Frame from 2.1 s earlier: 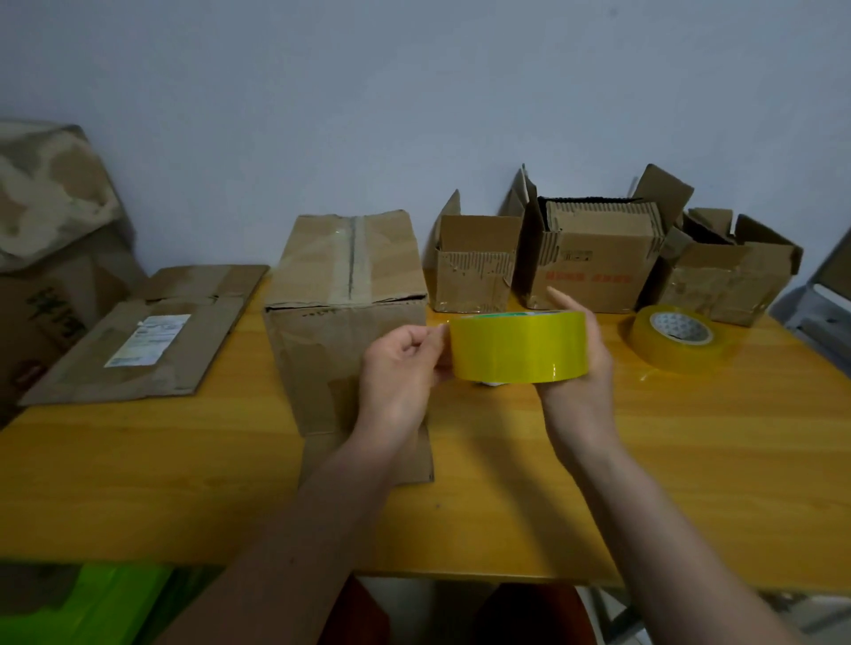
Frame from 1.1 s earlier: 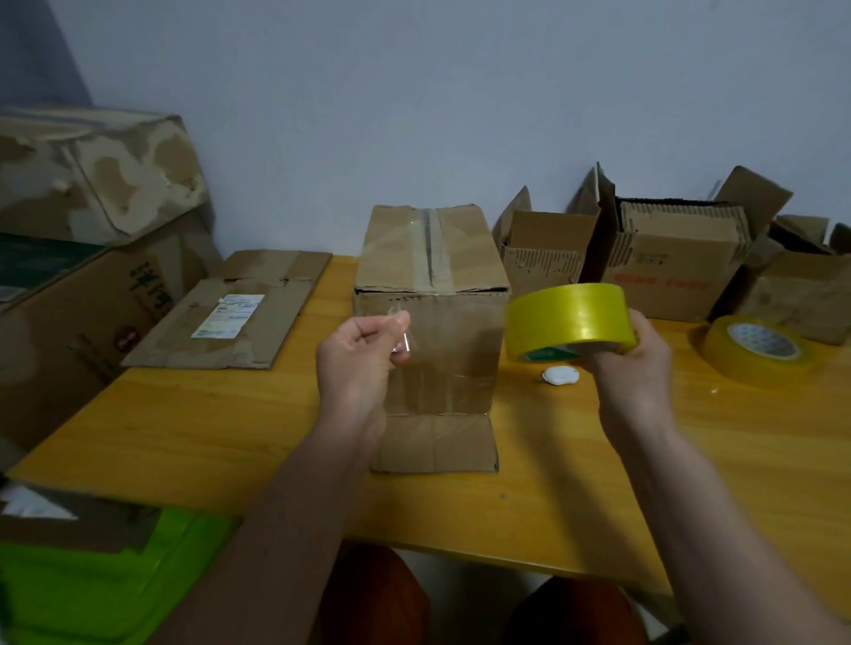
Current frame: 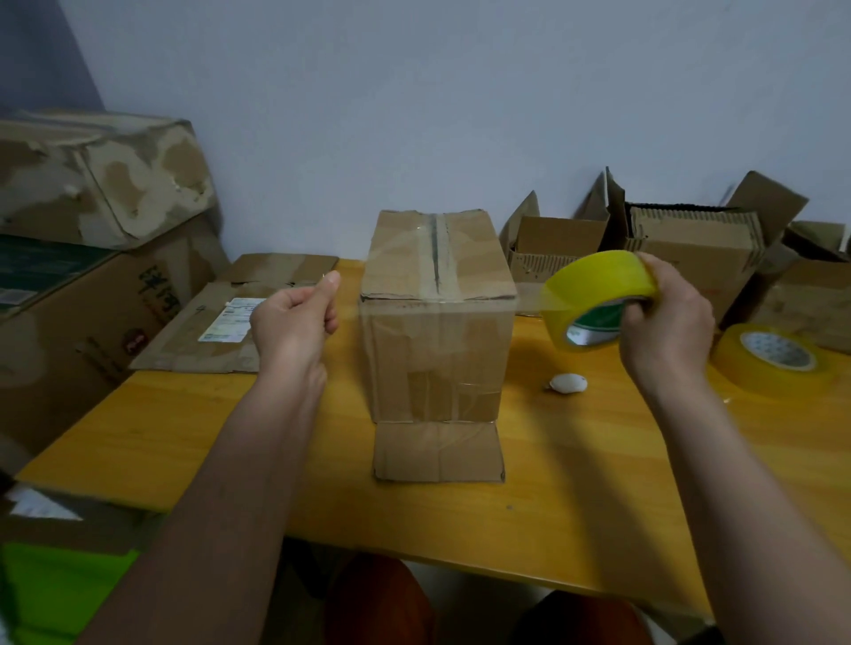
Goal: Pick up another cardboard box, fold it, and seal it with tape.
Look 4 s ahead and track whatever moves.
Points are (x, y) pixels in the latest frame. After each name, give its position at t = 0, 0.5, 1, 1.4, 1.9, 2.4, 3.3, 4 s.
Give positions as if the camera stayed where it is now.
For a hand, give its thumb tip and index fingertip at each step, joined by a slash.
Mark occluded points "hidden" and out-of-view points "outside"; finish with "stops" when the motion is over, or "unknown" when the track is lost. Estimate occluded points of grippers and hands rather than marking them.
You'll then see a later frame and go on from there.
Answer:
brown cardboard box with taped seam: (437, 335) (437, 335) (435, 332) (397, 329) (377, 313) (399, 312) (404, 316) (395, 304)
yellowish tape roll with green core: (598, 299) (559, 333) (559, 339) (508, 344) (438, 368) (390, 406) (375, 383) (383, 384)
small white box cutter: (568, 383) (568, 383) (568, 383) (568, 383) (568, 383) (541, 385) (499, 389) (348, 306)
left hand: (334, 270)/(329, 295) (355, 301)/(358, 321) (346, 334)/(344, 290) (400, 305)/(400, 263) (402, 312)/(381, 280) (367, 333)/(382, 309) (360, 323)/(352, 302) (365, 341)/(326, 341)
right hand: (640, 301)/(642, 251) (589, 334)/(591, 297) (584, 342)/(594, 307) (537, 352)/(540, 317) (445, 363)/(440, 358) (549, 383)/(547, 365) (492, 407)/(499, 384) (342, 323)/(346, 303)

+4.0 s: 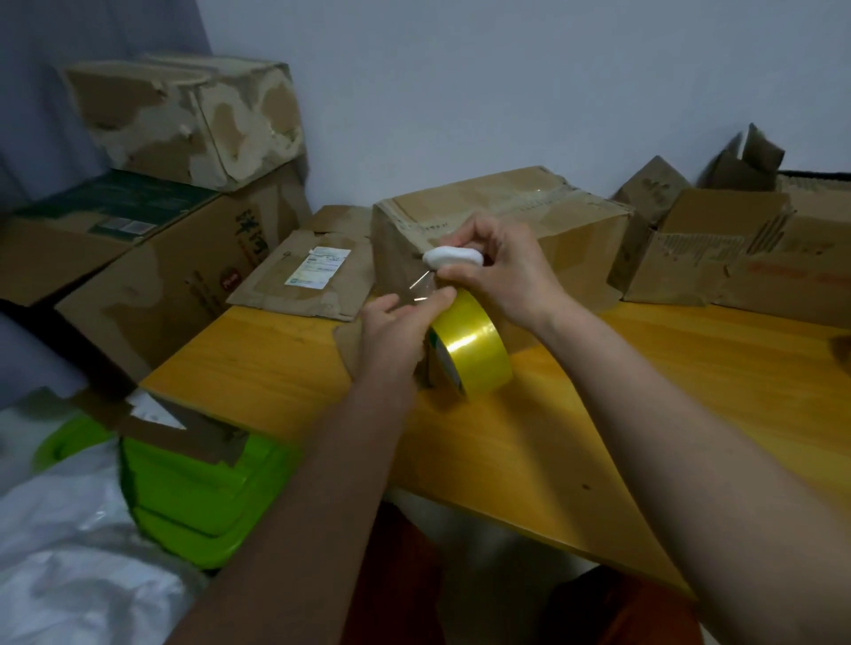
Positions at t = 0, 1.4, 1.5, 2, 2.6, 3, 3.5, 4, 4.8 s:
yellowish tape roll with green core: (468, 343) (458, 363) (453, 367) (452, 366) (486, 396) (609, 411) (662, 415) (672, 421) (687, 410)
small white box cutter: (452, 257) (479, 284) (507, 291) (539, 370) stops
left hand: (458, 296)/(412, 294) (434, 311)/(426, 320) (433, 315)/(427, 321) (438, 313)/(422, 323) (475, 341)/(461, 350) (585, 349)/(567, 307) (639, 360)/(635, 342) (669, 370)/(662, 368) (578, 307)/(589, 293)
right hand: (436, 276)/(446, 255) (489, 290)/(478, 272) (507, 302)/(504, 283) (492, 292)/(503, 275) (484, 317)/(492, 337) (595, 330)/(603, 337) (649, 335)/(647, 357) (686, 375)/(676, 369) (646, 406)/(651, 353)

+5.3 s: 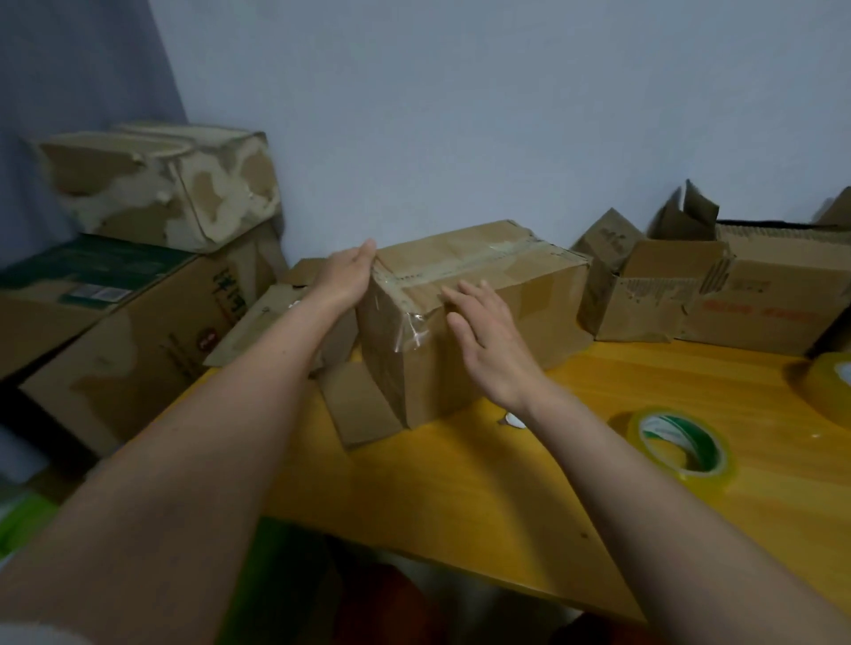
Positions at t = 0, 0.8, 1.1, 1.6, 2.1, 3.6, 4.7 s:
brown cardboard box with taped seam: (459, 319) (449, 352) (450, 348) (450, 348) (454, 350) (452, 344) (436, 318)
left hand: (368, 241)/(376, 261) (408, 303)/(416, 306) (415, 314)/(403, 284) (443, 356)/(390, 269) (389, 366)/(391, 286) (396, 297)/(400, 295) (459, 344)/(415, 305)
right hand: (451, 312)/(443, 283) (531, 263)/(474, 287) (523, 277)/(483, 299) (463, 363)/(481, 300) (407, 338)/(465, 292) (392, 340)/(399, 275) (536, 249)/(547, 261)

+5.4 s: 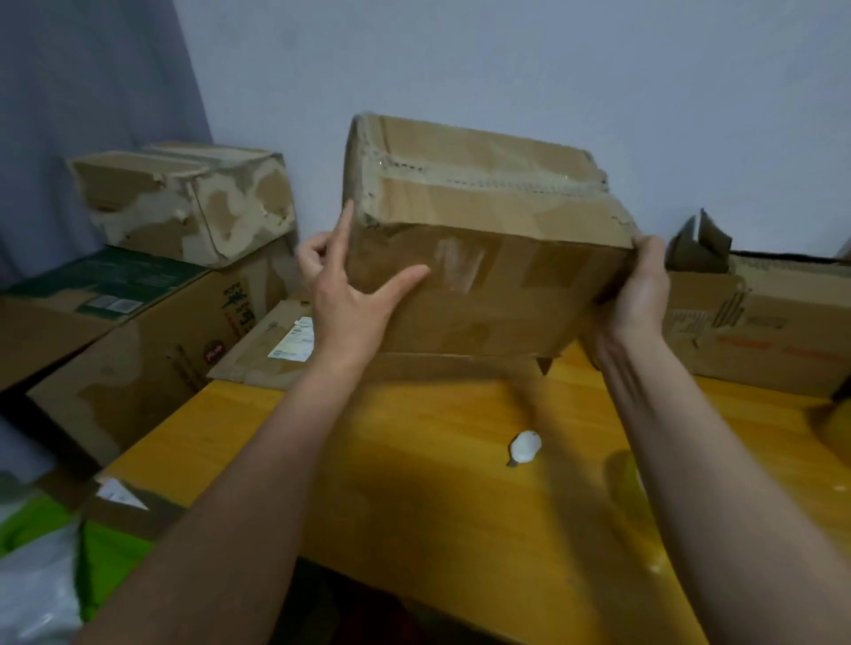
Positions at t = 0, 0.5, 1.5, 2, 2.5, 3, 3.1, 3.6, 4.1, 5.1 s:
brown cardboard box with taped seam: (479, 246) (459, 356) (502, 394) stops
yellowish tape roll with green core: (645, 499) (645, 499) (645, 499) (645, 499) (678, 507) (690, 495) (693, 492) (695, 432) (698, 441) (709, 410)
left hand: (422, 265)/(350, 215) (383, 253)/(367, 259) (463, 329)/(433, 310) (544, 396)/(553, 346) (554, 444)/(577, 376) (632, 474)/(633, 464) (627, 461)/(633, 465) (565, 406)/(574, 414) (519, 395)/(508, 402) (417, 344)/(415, 360)
right hand: (628, 234)/(600, 237) (528, 315)/(524, 325) (587, 359)/(590, 343) (633, 394)/(619, 378) (665, 535)/(660, 490) (655, 520)/(661, 464) (653, 517)/(661, 462) (684, 420)/(712, 376) (711, 436)/(712, 395) (755, 406)/(757, 326)

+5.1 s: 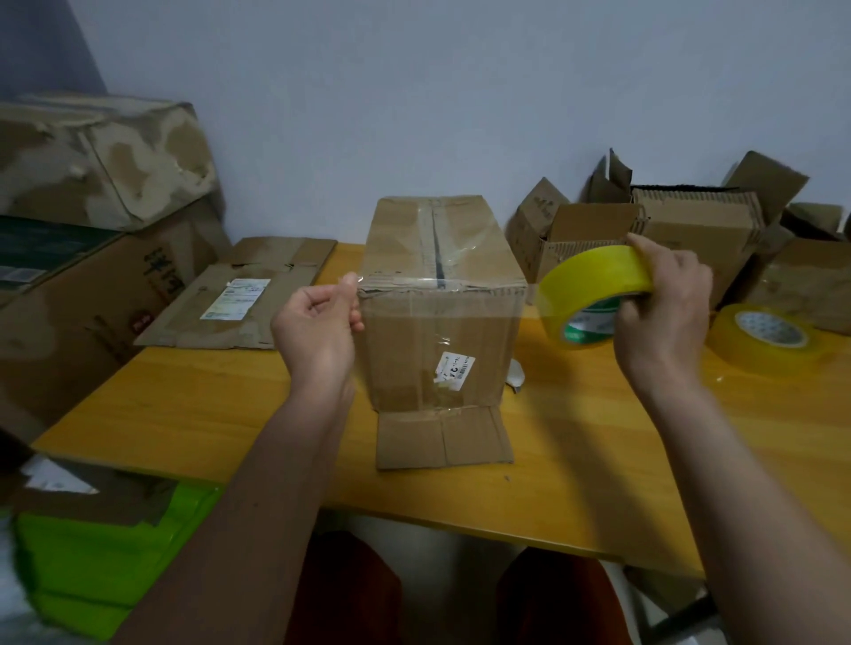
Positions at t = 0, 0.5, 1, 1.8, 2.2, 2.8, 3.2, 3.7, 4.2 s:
brown cardboard box with taped seam: (439, 322) (439, 322) (439, 322) (418, 317) (398, 315) (396, 301) (403, 299) (408, 295) (414, 288)
yellowish tape roll with green core: (593, 294) (579, 285) (554, 304) (531, 321) (505, 329) (482, 357) (480, 363) (482, 361) (493, 371)
small white box cutter: (515, 375) (515, 375) (515, 375) (515, 375) (515, 375) (515, 375) (515, 375) (499, 347) (478, 307)
left hand: (347, 274)/(347, 290) (331, 270)/(329, 284) (349, 294)/(356, 314) (327, 301)/(329, 286) (358, 292)/(362, 238) (437, 284)/(433, 259) (458, 308)/(434, 257) (457, 317)/(436, 262) (465, 339)/(364, 277)
right hand: (641, 303)/(640, 233) (639, 284)/(622, 219) (598, 314)/(591, 253) (569, 325)/(552, 269) (530, 331)/(522, 274) (475, 346)/(473, 306) (510, 314)/(499, 306) (515, 372)/(501, 353) (469, 300)/(474, 297)

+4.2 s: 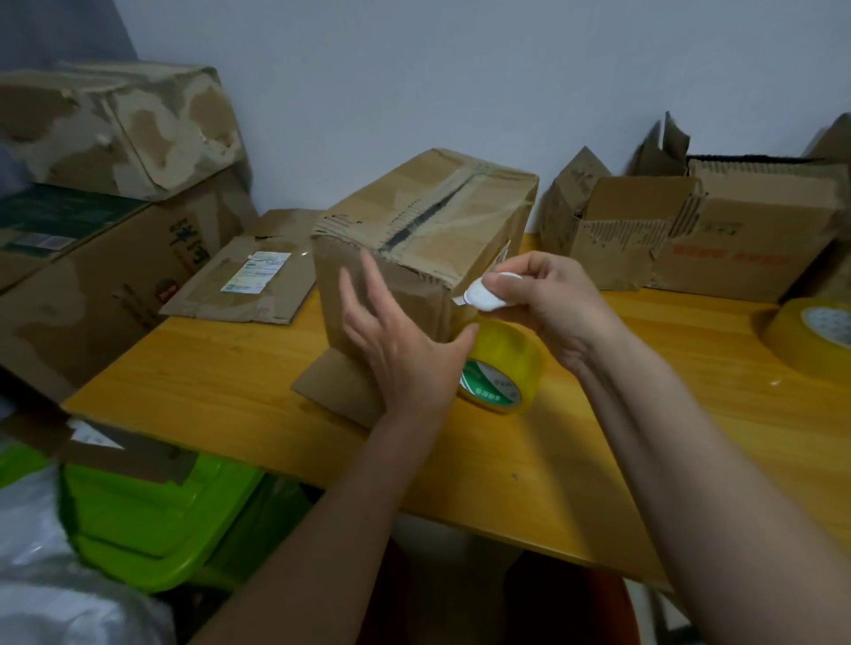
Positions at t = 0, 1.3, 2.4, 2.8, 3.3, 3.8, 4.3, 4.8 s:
brown cardboard box with taped seam: (423, 269) (408, 278) (408, 278) (408, 278) (408, 278) (409, 287) (398, 283) (406, 283)
yellowish tape roll with green core: (499, 366) (474, 388) (540, 406) (553, 414) (596, 441) (569, 424) (536, 403) (536, 403)
small white box cutter: (487, 293) (533, 377) hidden hidden (531, 378) stops
left hand: (477, 326)/(367, 255) (452, 331)/(449, 334) (514, 353)/(518, 352) (530, 354)/(531, 352) (412, 344)/(425, 313) (325, 210)/(335, 246) (298, 226)/(344, 217) (336, 238)/(357, 233)
right hand: (481, 284)/(487, 281) (530, 368)/(542, 367) (525, 354)/(526, 348) (531, 395)/(582, 323) (573, 413)/(568, 387) (447, 176)/(449, 192) (477, 190)/(433, 216) (424, 276)/(442, 236)

